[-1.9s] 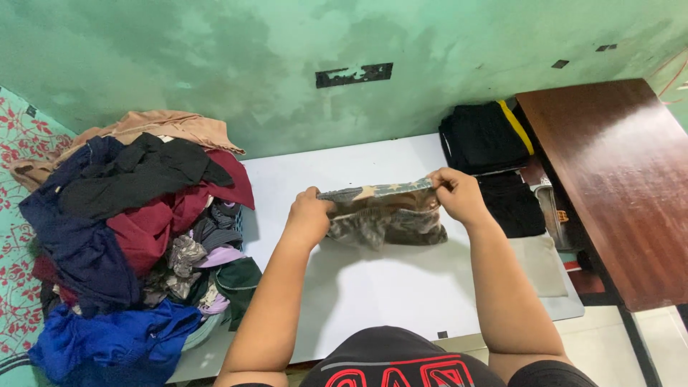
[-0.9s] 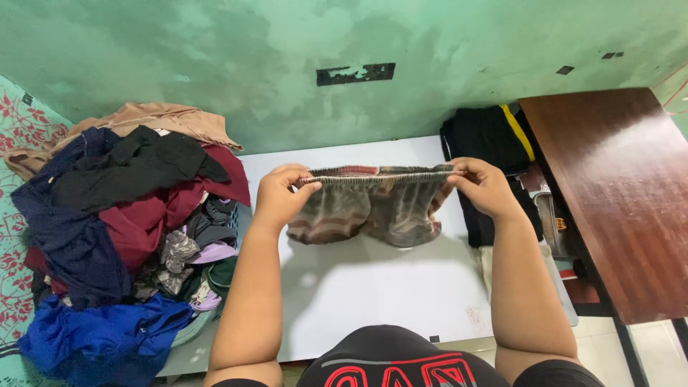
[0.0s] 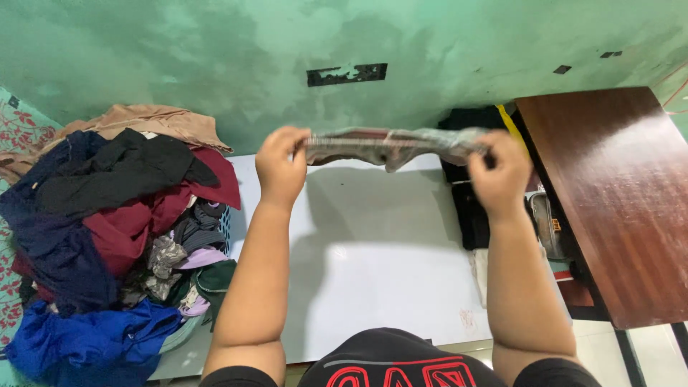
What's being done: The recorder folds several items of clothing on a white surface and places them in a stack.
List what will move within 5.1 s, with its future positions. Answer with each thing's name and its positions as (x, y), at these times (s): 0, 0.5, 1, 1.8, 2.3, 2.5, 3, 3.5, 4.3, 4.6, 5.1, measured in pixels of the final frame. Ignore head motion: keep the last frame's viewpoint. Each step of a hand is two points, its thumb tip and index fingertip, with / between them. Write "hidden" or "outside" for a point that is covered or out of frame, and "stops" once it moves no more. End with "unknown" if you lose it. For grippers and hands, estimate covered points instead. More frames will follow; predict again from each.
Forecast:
American flag print shorts: (389, 148) (355, 216) (354, 217) (359, 234) (360, 238) (357, 237) (365, 247) (374, 241) (373, 238) (366, 225) (362, 221)
left hand: (303, 141)/(305, 133) (295, 240)/(299, 233) (316, 249)/(314, 235) (309, 247)/(295, 244) (312, 246)/(305, 251) (303, 248)/(296, 255) (306, 254)/(297, 257) (323, 203)/(313, 192) (310, 205)/(309, 204) (301, 189)/(300, 184) (325, 220)/(311, 194)
right hand: (476, 152)/(478, 142) (385, 283)/(381, 272) (395, 277)/(395, 271) (414, 228)/(418, 226) (399, 209)/(402, 197) (408, 201)/(407, 200) (417, 223)/(419, 216) (405, 174)/(403, 165) (409, 160)/(408, 162) (401, 148)/(406, 140) (398, 195)/(399, 180)

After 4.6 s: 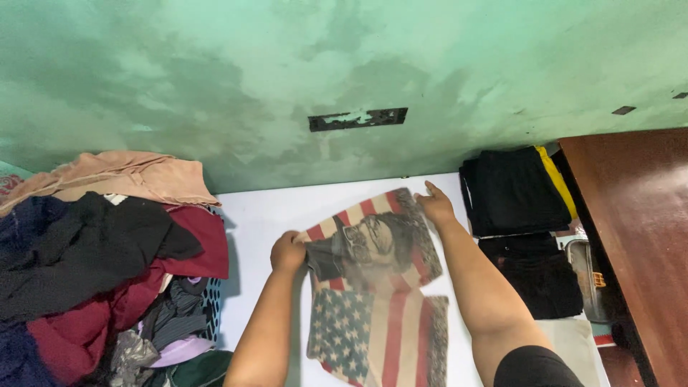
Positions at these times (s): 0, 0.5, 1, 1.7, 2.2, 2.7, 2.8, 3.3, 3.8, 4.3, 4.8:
American flag print shorts: (375, 287) (371, 284) (372, 281) (365, 281) (368, 280) (366, 280) (366, 280) (366, 328) (362, 306) (349, 300) (353, 299)
left hand: (300, 242)/(298, 235) (327, 285)/(311, 252) (317, 328)/(312, 294) (300, 325)/(295, 320) (309, 333)/(294, 317) (309, 351)/(311, 341) (305, 346)/(308, 343) (332, 377)/(330, 379) (309, 332)/(303, 334) (296, 320)/(291, 314) (290, 308)/(286, 309)
right hand: (417, 194)/(423, 182) (412, 252)/(414, 232) (437, 293)/(445, 293) (432, 315)/(442, 321) (442, 325)/(452, 323) (419, 373)/(418, 354) (419, 359)/(418, 350) (468, 346)/(466, 347) (382, 242)/(383, 235) (358, 222)/(356, 216) (374, 222)/(373, 221)

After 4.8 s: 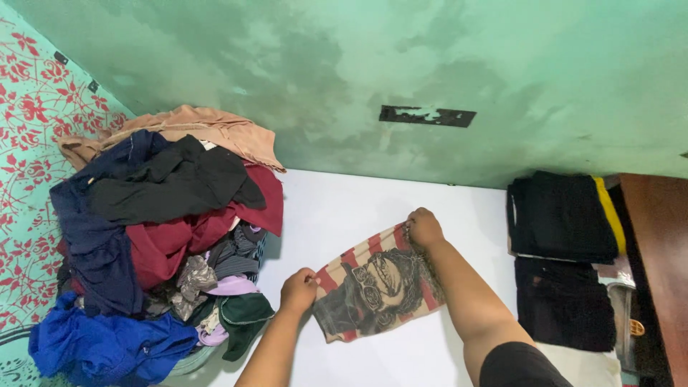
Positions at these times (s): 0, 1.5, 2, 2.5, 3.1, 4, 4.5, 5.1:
American flag print shorts: (376, 286) (383, 323) (394, 196) (402, 293) (411, 259) (398, 254) (400, 270) (401, 279)
left hand: (319, 280)/(315, 280) (317, 281)/(318, 278) (314, 210)/(315, 204) (330, 252)/(333, 251) (332, 253)/(335, 250) (332, 270)/(336, 268) (360, 290)/(363, 262) (360, 313)/(360, 311)
right hand: (410, 222)/(409, 221) (469, 307)/(472, 303) (470, 210)/(476, 205) (502, 265)/(502, 261) (511, 271)/(513, 267) (460, 299)/(461, 299) (422, 297)/(429, 277) (403, 330)/(411, 324)

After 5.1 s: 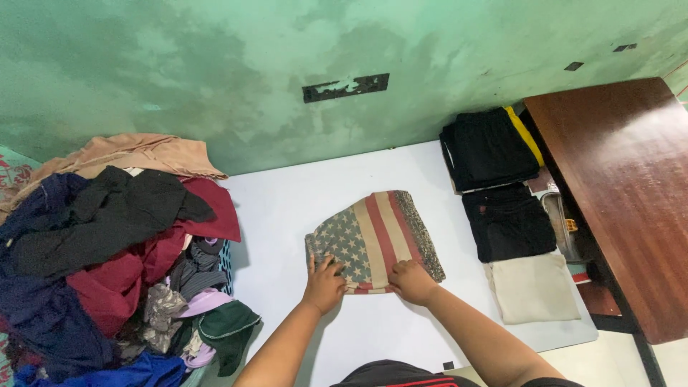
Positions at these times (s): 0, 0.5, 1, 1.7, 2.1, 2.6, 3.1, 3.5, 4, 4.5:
American flag print shorts: (373, 245) (373, 241) (368, 242) (367, 246) (373, 251) (368, 250) (366, 253) (368, 250) (358, 200) (365, 222)
left hand: (345, 289)/(345, 288) (362, 259)/(359, 250) (355, 246)/(331, 225) (311, 227)/(309, 228) (344, 234)/(341, 223) (357, 258)/(353, 232) (347, 255)/(342, 234) (314, 242)/(307, 226) (300, 212)/(299, 201) (316, 258)/(320, 249)
right hand: (388, 290)/(394, 282) (375, 258)/(374, 245) (399, 227)/(407, 209) (391, 199)/(389, 194) (406, 246)/(400, 235) (382, 225)/(391, 229) (384, 207)/(387, 201) (384, 204)/(381, 188) (401, 170)/(390, 157) (408, 258)/(399, 247)

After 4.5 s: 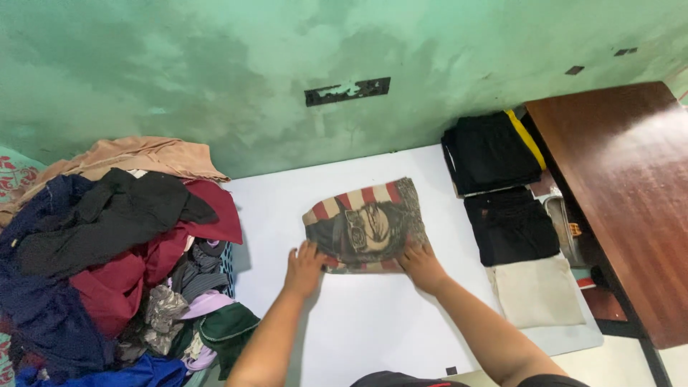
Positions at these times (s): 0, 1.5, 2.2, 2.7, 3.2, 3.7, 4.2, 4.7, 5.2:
American flag print shorts: (365, 228) (370, 233) (375, 237) (374, 238) (373, 240) (364, 244) (350, 242) stops
left hand: (317, 264)/(321, 255) (383, 251)/(380, 249) (390, 248)/(389, 248) (358, 285)/(348, 279) (345, 285)/(337, 285) (331, 289)/(324, 276) (339, 286)/(322, 283) (339, 283)/(337, 281) (347, 281)/(346, 287)
right hand: (409, 265)/(400, 254) (425, 251)/(428, 243) (431, 242)/(433, 235) (422, 248)/(414, 237) (402, 267)/(401, 251) (386, 261)/(385, 243) (356, 283)/(360, 271) (368, 283)/(368, 276) (357, 304)/(356, 272)

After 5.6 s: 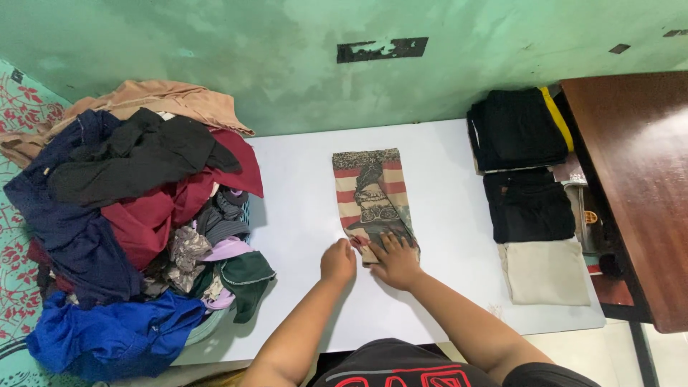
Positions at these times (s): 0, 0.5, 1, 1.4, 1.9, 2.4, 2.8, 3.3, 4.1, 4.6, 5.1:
American flag print shorts: (373, 206) (372, 208) (370, 213) (369, 222) (370, 215) (369, 212) (369, 212) (372, 220) (372, 216) (370, 219) (375, 245)
left hand: (352, 251)/(348, 249) (353, 257)/(364, 243) (357, 262)/(365, 257) (350, 228)/(356, 231) (343, 204)/(343, 210) (350, 207)/(337, 209) (341, 225)/(341, 224) (341, 237)/(337, 238) (378, 232)/(366, 201) (351, 222)/(327, 209) (360, 245)/(356, 238)
right hand: (372, 269)/(372, 241) (419, 251)/(407, 233) (416, 253)/(411, 253) (404, 212)/(395, 220) (392, 203)/(397, 197) (385, 202)/(398, 189) (400, 213)/(401, 195) (412, 233)/(409, 223) (378, 229)/(386, 203) (395, 222)/(405, 208) (404, 243)/(409, 236)

